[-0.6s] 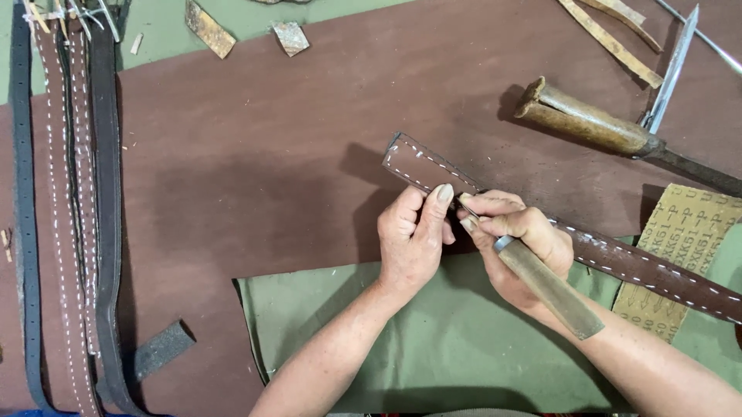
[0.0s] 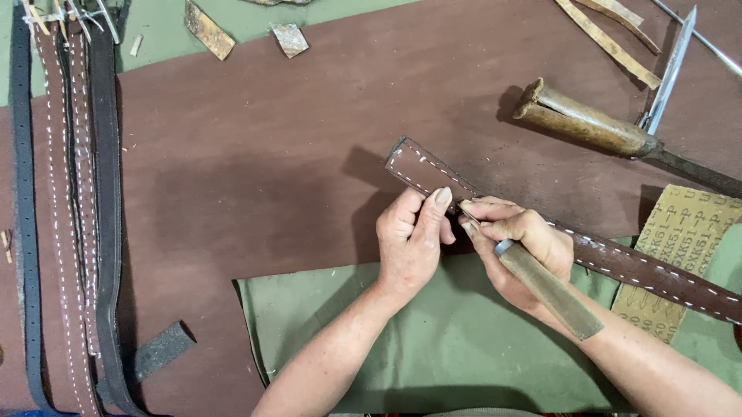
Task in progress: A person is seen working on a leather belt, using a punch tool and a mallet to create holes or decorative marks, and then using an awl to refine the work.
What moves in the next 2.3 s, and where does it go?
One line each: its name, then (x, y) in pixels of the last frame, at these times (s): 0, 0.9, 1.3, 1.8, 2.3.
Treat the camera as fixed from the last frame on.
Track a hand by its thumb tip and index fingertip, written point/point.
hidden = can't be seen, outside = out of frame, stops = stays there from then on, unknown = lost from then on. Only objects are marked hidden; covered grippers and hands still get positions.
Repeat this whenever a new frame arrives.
awl with wooden handle: (536, 278) (554, 264) (551, 262) (545, 265) (540, 274)
left hand: (441, 192)/(452, 191) (441, 184)/(447, 212) (444, 188)/(451, 210) (442, 191)/(452, 206) (440, 195)/(449, 193)

